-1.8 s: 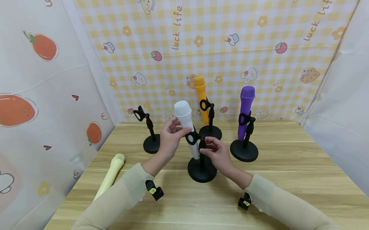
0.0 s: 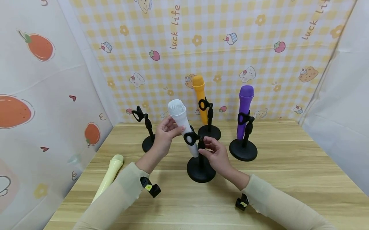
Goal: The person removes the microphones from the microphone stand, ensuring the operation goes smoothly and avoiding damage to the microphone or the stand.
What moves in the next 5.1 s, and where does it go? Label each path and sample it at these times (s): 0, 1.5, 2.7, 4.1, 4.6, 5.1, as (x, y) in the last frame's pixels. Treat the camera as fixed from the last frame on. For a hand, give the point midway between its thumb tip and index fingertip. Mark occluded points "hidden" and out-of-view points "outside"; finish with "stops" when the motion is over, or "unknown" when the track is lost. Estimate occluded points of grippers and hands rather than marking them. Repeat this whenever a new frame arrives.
white microphone: (186, 127) (183, 127) (182, 128) (172, 138) (170, 142) (168, 148)
left hand: (180, 121) (177, 121) (175, 123) (166, 125) (162, 127) (161, 132)

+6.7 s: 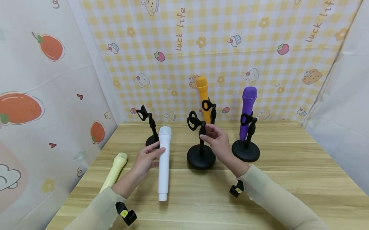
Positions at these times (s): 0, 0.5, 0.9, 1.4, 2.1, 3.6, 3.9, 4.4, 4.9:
white microphone: (164, 163) (159, 168) (155, 173) (147, 178) (139, 185) (132, 190) stops
black microphone stand: (202, 143) (197, 137) (194, 133) (191, 129) (187, 125) (185, 124) stops
left hand: (160, 146) (156, 150) (153, 155) (147, 161) (139, 167) (134, 172) stops
right hand: (200, 131) (195, 124) (191, 120) (187, 116) (184, 114) (181, 113) (180, 113) stops

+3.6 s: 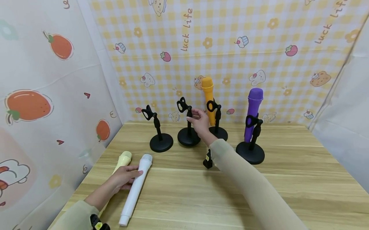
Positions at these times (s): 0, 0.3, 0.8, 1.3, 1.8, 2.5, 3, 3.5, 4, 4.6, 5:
left hand: (138, 171) (138, 171) (138, 171) (138, 172) (138, 172) (138, 172) (137, 171) (134, 168) (133, 161) (143, 153) (154, 148)
right hand: (186, 113) (184, 113) (184, 113) (183, 115) (182, 115) (182, 115) (182, 115) (183, 115) (186, 117) (192, 120) (199, 120)

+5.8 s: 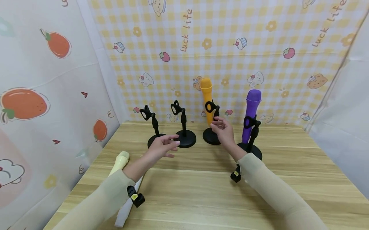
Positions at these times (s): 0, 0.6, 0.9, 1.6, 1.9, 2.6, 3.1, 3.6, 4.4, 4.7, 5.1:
left hand: (177, 140) (188, 128) (191, 121) (199, 107) (200, 104) (203, 93) stops
right hand: (211, 121) (216, 120) (218, 119) (217, 115) (217, 114) (216, 112) stops

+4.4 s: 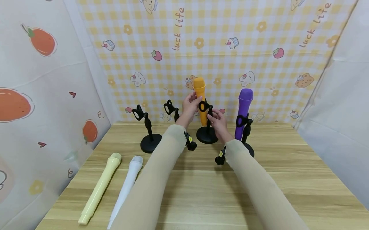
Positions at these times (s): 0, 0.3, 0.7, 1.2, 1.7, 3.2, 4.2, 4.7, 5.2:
orange microphone: (202, 102) (201, 102) (201, 101) (201, 101) (199, 102) (203, 115) (203, 123) (203, 124) (203, 126)
black microphone stand: (208, 124) (208, 124) (208, 124) (208, 125) (207, 128) (211, 143) (212, 151) stops
left hand: (198, 93) (198, 93) (198, 92) (198, 92) (195, 92) (199, 106) (199, 115) (199, 117) (200, 118)
right hand: (207, 112) (208, 112) (208, 111) (208, 112) (206, 114) (211, 129) (212, 138) stops

